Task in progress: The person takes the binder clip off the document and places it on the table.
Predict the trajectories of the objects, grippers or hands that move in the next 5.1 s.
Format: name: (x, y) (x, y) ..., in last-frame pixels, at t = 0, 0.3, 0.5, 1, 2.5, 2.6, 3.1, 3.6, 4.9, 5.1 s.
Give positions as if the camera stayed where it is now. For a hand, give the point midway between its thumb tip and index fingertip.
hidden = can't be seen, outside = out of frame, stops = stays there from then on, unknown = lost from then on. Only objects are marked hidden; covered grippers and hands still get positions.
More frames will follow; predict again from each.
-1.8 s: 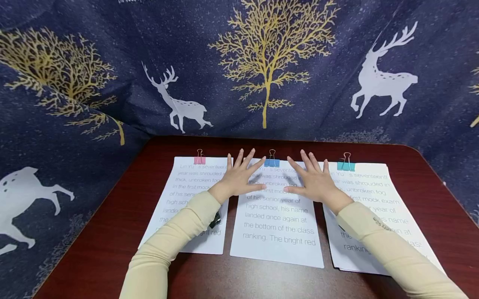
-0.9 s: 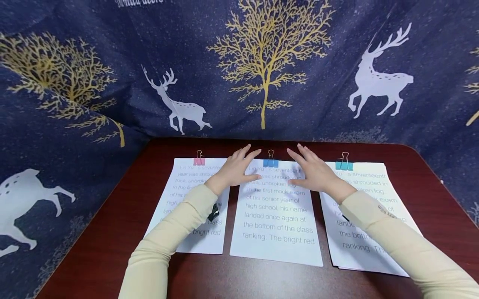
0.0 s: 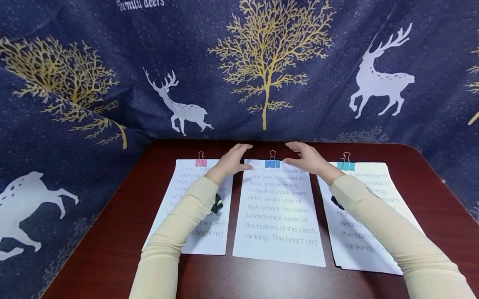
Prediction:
left hand: (252, 157) (253, 156) (253, 156) (249, 155) (245, 160) stops
right hand: (285, 152) (283, 152) (281, 152) (277, 149) (271, 154) (270, 153) (269, 150) stops

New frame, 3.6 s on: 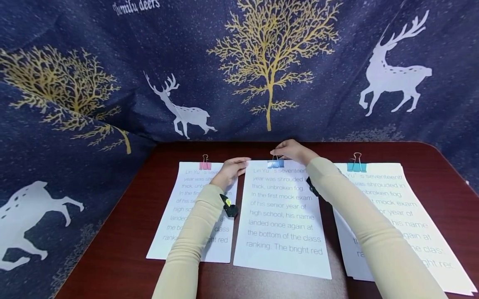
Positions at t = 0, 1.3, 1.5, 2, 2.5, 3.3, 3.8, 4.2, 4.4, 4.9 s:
right hand: (271, 152) (272, 155) (272, 155) (272, 151) (271, 145) (271, 150) (272, 150) (274, 149) (276, 149) (280, 144)

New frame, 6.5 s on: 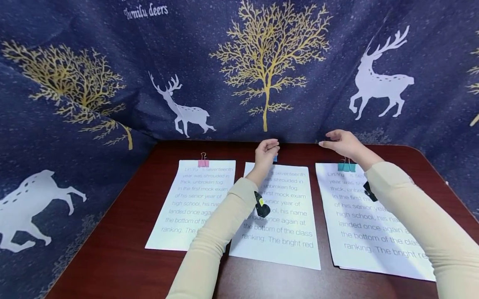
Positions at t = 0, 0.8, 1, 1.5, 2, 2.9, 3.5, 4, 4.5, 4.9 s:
left hand: (278, 144) (306, 155) (309, 157) (314, 161) (316, 162) (328, 169) (324, 173) stops
right hand: (324, 138) (343, 139) (347, 140) (349, 148) (348, 152) (346, 156) (348, 152) (344, 152) (344, 155) (348, 156)

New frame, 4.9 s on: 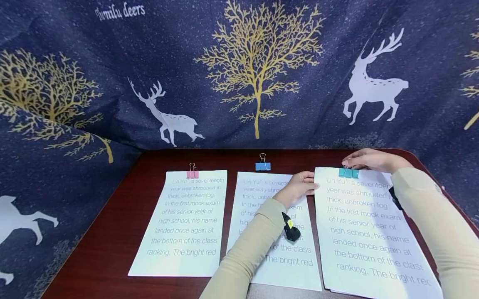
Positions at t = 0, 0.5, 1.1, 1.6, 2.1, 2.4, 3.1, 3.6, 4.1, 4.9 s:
teal binder clip: (349, 173) (348, 173) (348, 171) (349, 169) (342, 161) (338, 164) (333, 166) stops
left hand: (319, 182) (319, 182) (317, 179) (317, 179) (318, 181) (317, 180) (318, 183) (317, 183) (320, 182) (303, 161)
right hand: (343, 163) (346, 160) (346, 158) (346, 154) (340, 149) (336, 151) (332, 154) (334, 154) (339, 155) (318, 161)

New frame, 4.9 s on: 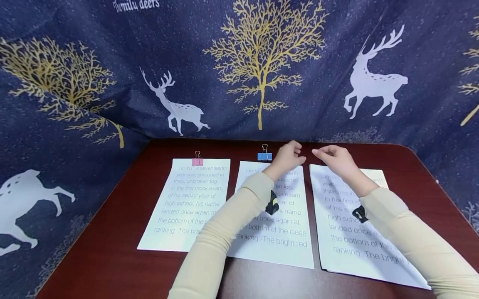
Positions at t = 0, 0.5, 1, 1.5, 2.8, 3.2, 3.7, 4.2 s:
left hand: (303, 152) (276, 134) (242, 126) (221, 128) (195, 148) (195, 151) (196, 153) (199, 153)
right hand: (317, 151) (302, 147) (277, 151) (261, 148) (242, 155) (235, 155) (226, 165) (228, 168)

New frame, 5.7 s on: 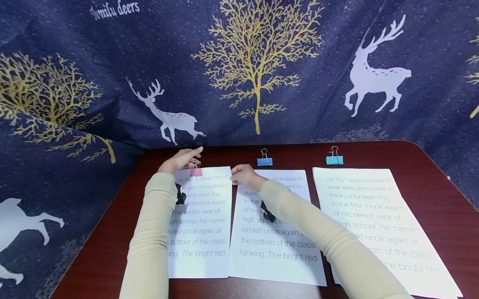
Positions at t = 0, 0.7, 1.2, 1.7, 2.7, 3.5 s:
left hand: (199, 152) (193, 160) (193, 161) (194, 161) (198, 153) unknown

